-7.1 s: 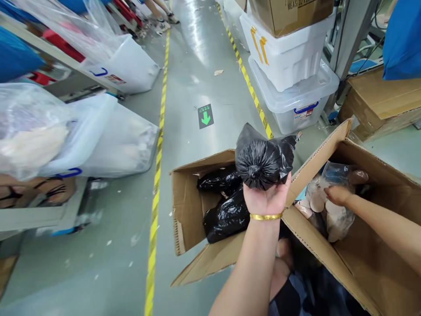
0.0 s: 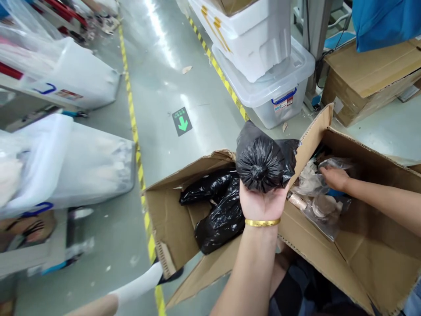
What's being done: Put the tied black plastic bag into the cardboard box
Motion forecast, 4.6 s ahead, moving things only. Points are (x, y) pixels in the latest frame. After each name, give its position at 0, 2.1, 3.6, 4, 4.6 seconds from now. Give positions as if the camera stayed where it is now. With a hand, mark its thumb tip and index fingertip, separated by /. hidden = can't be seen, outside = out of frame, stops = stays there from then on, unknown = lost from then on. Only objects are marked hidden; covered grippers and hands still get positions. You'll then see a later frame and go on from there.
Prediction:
tied black plastic bag: (263, 160) (260, 165) (260, 171) (266, 167) (291, 168)
clear plastic bag of beige pads: (319, 195) (308, 198) hidden (317, 197) (332, 201)
left hand: (246, 167)/(259, 153) (239, 174)/(259, 160) (238, 183)/(254, 167) (248, 175)/(261, 162) (276, 172)/(275, 166)

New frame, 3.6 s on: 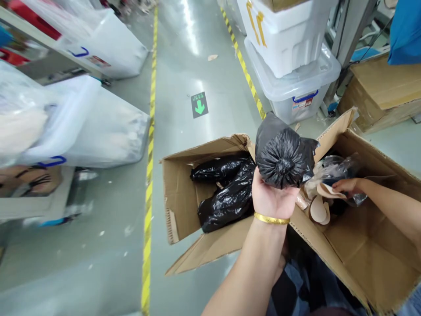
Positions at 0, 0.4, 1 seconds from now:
tied black plastic bag: (283, 154) (289, 151) (314, 156)
clear plastic bag of beige pads: hidden (329, 190) (344, 196)
left hand: (262, 161)/(278, 150) (272, 156)/(285, 146) (301, 155)/(297, 152)

